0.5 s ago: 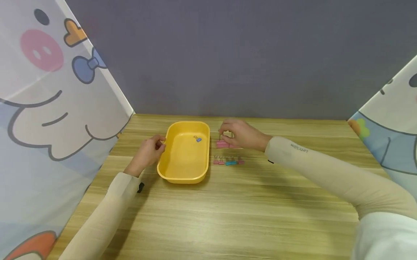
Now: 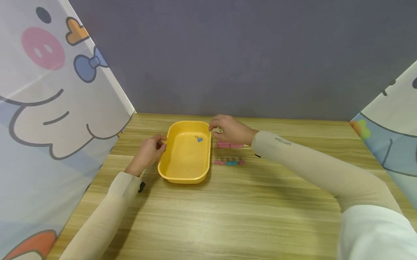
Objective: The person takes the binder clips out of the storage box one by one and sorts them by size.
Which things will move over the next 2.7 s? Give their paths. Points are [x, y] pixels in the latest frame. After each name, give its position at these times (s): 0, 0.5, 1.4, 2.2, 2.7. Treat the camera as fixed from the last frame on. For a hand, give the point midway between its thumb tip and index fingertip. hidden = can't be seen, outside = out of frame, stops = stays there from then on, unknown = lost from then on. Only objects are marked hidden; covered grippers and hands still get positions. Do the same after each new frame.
small blue binder clip: [200, 139] [200, 139] hidden [194, 137] [214, 133]
right hand: [210, 134] [197, 137] [197, 139] [194, 138] [212, 135]

